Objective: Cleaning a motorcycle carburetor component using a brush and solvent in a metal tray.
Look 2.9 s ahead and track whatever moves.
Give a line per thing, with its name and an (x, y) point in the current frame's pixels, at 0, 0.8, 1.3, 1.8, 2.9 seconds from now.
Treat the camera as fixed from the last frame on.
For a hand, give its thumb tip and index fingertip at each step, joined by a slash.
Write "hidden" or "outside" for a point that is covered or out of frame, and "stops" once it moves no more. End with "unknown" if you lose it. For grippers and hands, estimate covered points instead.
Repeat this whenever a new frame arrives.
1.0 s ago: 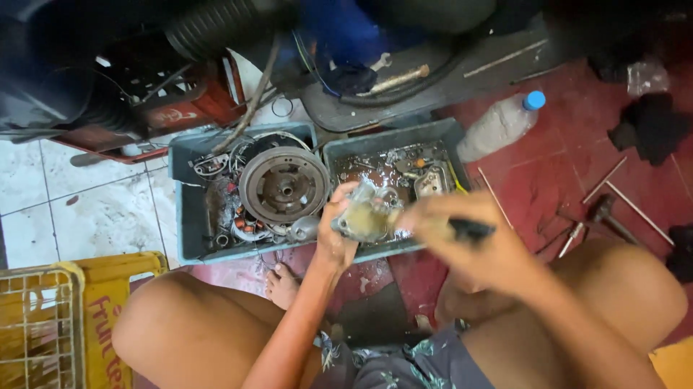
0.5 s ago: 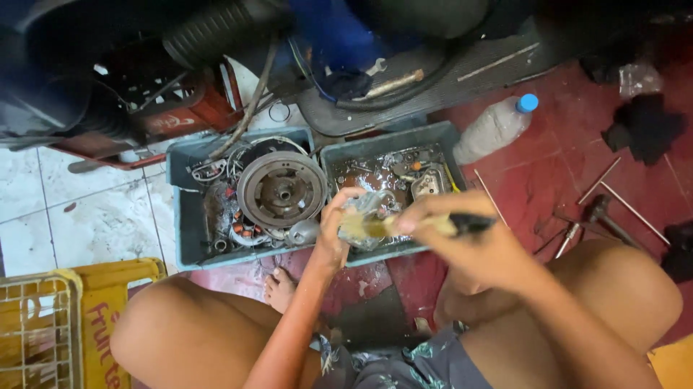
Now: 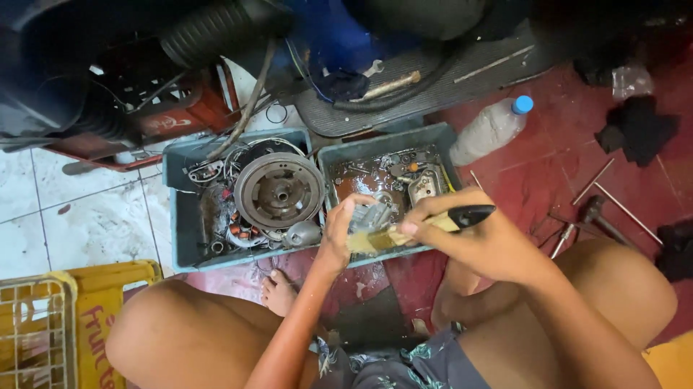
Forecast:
silver metal carburetor part: (369, 218) (359, 214) (346, 210) (341, 209) (337, 208)
paintbrush with black-tipped wooden handle: (422, 227) (424, 227) (424, 237) (421, 221) (427, 206)
left hand: (350, 202)/(378, 203) (329, 188)/(367, 196) (324, 189)/(355, 192) (316, 187)/(352, 189) (311, 192)/(354, 181)
right hand: (405, 226)/(402, 236) (405, 230)/(403, 238) (405, 243)/(399, 249) (403, 236)/(401, 232) (421, 210)/(415, 216)

